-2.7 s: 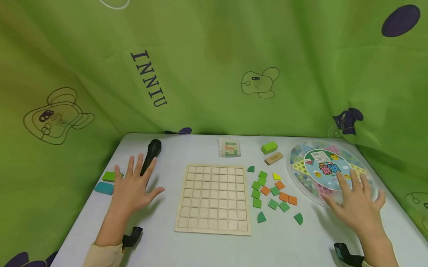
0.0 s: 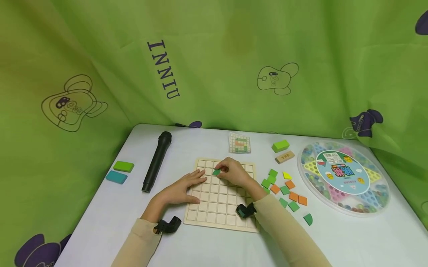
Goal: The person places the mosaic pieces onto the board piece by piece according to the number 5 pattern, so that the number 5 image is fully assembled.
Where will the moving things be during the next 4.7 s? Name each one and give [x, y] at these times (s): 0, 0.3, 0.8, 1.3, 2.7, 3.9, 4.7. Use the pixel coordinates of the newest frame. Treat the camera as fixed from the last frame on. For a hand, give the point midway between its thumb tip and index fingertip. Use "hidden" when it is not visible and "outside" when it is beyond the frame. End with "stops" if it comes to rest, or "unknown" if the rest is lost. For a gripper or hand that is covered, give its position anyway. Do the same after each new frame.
orange square tile: [275, 189] [275, 189] hidden hidden [238, 177] [215, 180] [215, 179]
right hand: [215, 174] [216, 173] [237, 171] [273, 183] [238, 178] [214, 181] [250, 176]

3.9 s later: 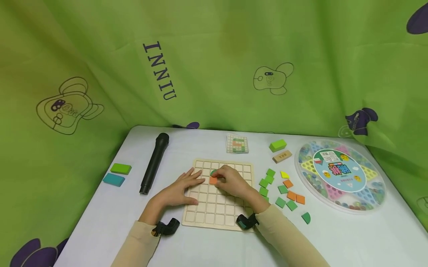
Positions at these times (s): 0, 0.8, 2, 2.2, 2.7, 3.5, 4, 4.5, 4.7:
orange square tile: [288, 183] [288, 183] [288, 183] [288, 180] [253, 183] [213, 188] stops
right hand: [212, 181] [248, 176] [291, 184] [289, 182] [254, 185] [213, 189] [215, 188] [255, 185] [279, 188]

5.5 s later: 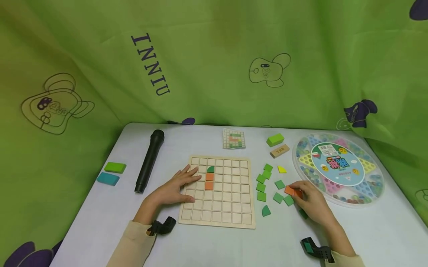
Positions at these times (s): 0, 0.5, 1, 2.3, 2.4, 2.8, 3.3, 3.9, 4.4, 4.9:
orange square tile: [290, 191] [275, 188] [235, 188] [218, 186] stops
orange square tile: [298, 194] [298, 194] [298, 194] [298, 194] [298, 194] [298, 193] [298, 193] [295, 192] [261, 191] [228, 187]
right hand: [292, 192] [277, 190] [237, 189] [228, 185] [235, 184] [275, 184] [297, 191] [295, 192] [260, 192] [227, 188]

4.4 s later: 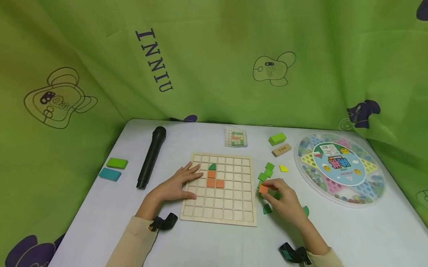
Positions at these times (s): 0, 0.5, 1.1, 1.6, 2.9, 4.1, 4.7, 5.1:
orange square tile: [263, 189] [230, 185] stops
light green square tile: [270, 166] [270, 166] [270, 166] hidden [263, 162] [221, 167] stops
right hand: [262, 190] [229, 186] [226, 185] [252, 172] [262, 163] [222, 166] [264, 167] [267, 173]

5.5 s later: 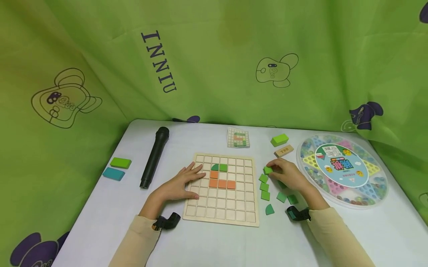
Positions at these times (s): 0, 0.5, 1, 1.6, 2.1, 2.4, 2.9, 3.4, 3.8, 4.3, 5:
light green square tile: [268, 170] [243, 166] [233, 168] stops
light green square tile: [263, 178] [263, 178] [263, 178] [263, 178] [263, 178] [264, 178] [256, 170] [241, 169] stops
right hand: [268, 171] [243, 167] [231, 169] [240, 164] [262, 174] [263, 178] [256, 171] [240, 169] [240, 169] [272, 164] [284, 169]

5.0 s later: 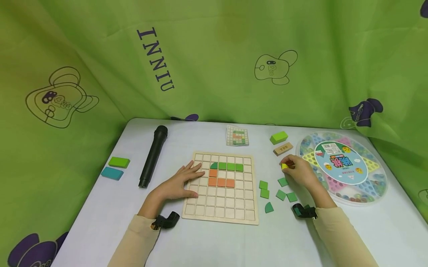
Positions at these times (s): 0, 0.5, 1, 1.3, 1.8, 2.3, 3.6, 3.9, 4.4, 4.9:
yellow quarter-circle tile: [284, 167] [264, 172] [239, 183] stops
dark green square tile: [282, 182] [282, 182] [282, 182] [282, 182] [282, 182] [282, 182] [240, 194] stops
right hand: [283, 167] [264, 171] [237, 184] [237, 183] [239, 181] [278, 178] [241, 195] [240, 194] [259, 185] [265, 183]

